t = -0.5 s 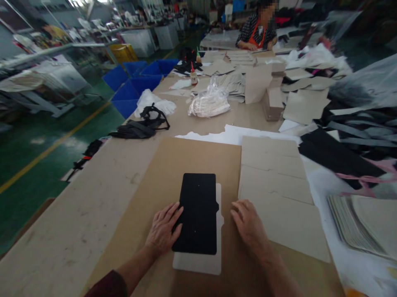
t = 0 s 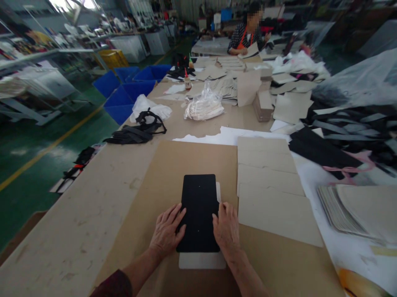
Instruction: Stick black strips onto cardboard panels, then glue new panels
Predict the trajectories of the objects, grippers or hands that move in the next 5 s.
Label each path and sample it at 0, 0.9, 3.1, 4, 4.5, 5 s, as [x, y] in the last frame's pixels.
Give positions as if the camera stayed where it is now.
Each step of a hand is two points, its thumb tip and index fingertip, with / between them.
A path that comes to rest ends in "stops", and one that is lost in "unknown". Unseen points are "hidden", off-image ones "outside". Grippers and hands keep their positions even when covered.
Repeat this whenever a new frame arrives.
black panel: [199, 212] [200, 223] hidden hidden hidden hidden
grey cardboard panel: [202, 259] [202, 259] [200, 215] [279, 288] [281, 270] [281, 270]
left hand: [182, 224]/[187, 210] [186, 238]/[185, 215] [195, 243]/[190, 224] [198, 267]/[200, 247] unknown
right hand: [217, 214]/[218, 204] [211, 218]/[215, 213] [214, 224]/[215, 220] [297, 275]/[288, 264] [306, 283]/[295, 264] outside

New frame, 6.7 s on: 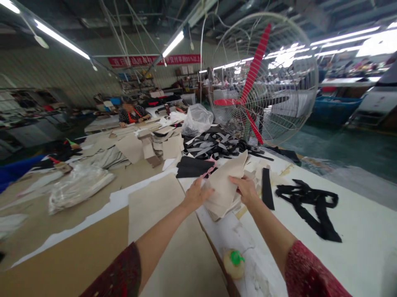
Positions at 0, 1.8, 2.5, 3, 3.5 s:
stack of grey cardboard panels: [225, 183] hidden outside outside hidden
right hand: [228, 179]/[231, 176] outside outside outside outside

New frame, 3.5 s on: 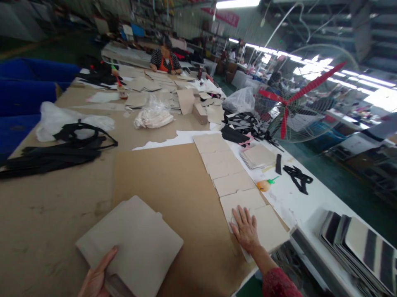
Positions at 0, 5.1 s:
right hand: [234, 225]/[234, 211] [170, 153]/[170, 152]

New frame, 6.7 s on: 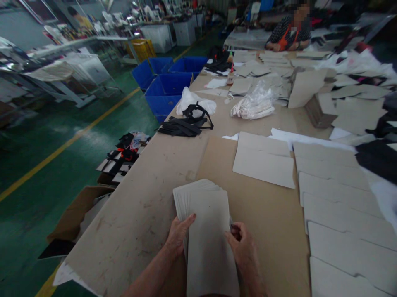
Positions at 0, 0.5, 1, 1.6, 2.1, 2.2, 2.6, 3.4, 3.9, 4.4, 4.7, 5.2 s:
stack of grey cardboard panels: [194, 223] [203, 218] [202, 224] [201, 232] [192, 216] [191, 223] [191, 229] [190, 249] [169, 232] [180, 244] [163, 246] [166, 255]
grey cardboard panel: [210, 243] [247, 200] [257, 184] [261, 185] stops
grey cardboard panel: hidden hidden hidden [212, 241] [207, 244] [219, 238] [259, 215] [262, 220] [257, 216] stops
grey cardboard panel: hidden hidden hidden hidden hidden hidden hidden hidden [169, 280] [229, 259] [244, 255] [249, 259]
right hand: [227, 233]/[229, 228] [257, 184]/[251, 184] [259, 169]/[257, 169] [230, 232]/[229, 221] [228, 235]/[229, 232] [237, 227]/[237, 224] [263, 197]/[258, 194] [249, 203]/[246, 200] [206, 252]/[207, 247] [256, 236]/[253, 229] [256, 225]/[250, 217] [240, 226]/[234, 218]

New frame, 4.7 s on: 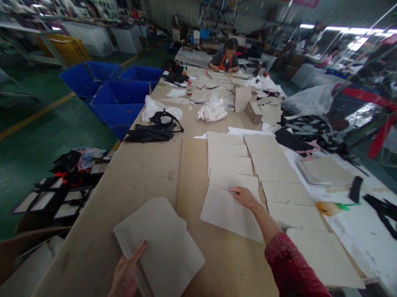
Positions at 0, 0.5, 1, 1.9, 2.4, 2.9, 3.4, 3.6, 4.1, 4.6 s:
stack of grey cardboard panels: [160, 247] [167, 251] [148, 248] [148, 258] [153, 261] [136, 250] [141, 258] [142, 258] [150, 261] [128, 258]
grey cardboard panel: hidden hidden [167, 263] [233, 240] stops
grey cardboard panel: hidden hidden hidden hidden hidden [148, 281] [201, 268] [223, 282] [231, 285] [225, 280]
left hand: [147, 246]/[144, 243] [151, 243]/[146, 241] [150, 244]/[145, 241] [136, 254]/[131, 251] [138, 255]/[133, 251] [136, 256]/[132, 252] [136, 253]/[135, 249] [137, 254]/[134, 249] [138, 256]/[133, 251] [132, 258]/[133, 252]
right hand: [235, 196]/[229, 193] [224, 199]/[219, 196] [185, 237]/[185, 236] [235, 218]/[229, 216] [199, 230]/[196, 226] [172, 249]/[171, 247] [217, 244]/[212, 240] [232, 250]/[226, 246] [214, 246]/[209, 241] [169, 249]/[173, 246]

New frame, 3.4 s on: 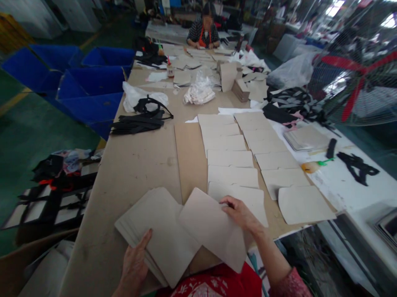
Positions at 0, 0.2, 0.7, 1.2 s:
stack of grey cardboard panels: [158, 235] [159, 235] [167, 236] [146, 237]
grey cardboard panel: [214, 228] [233, 235] [240, 234] [235, 232]
right hand: [224, 209]/[219, 207] [237, 212]/[231, 210] [221, 212]/[216, 209] [182, 223]/[185, 219]

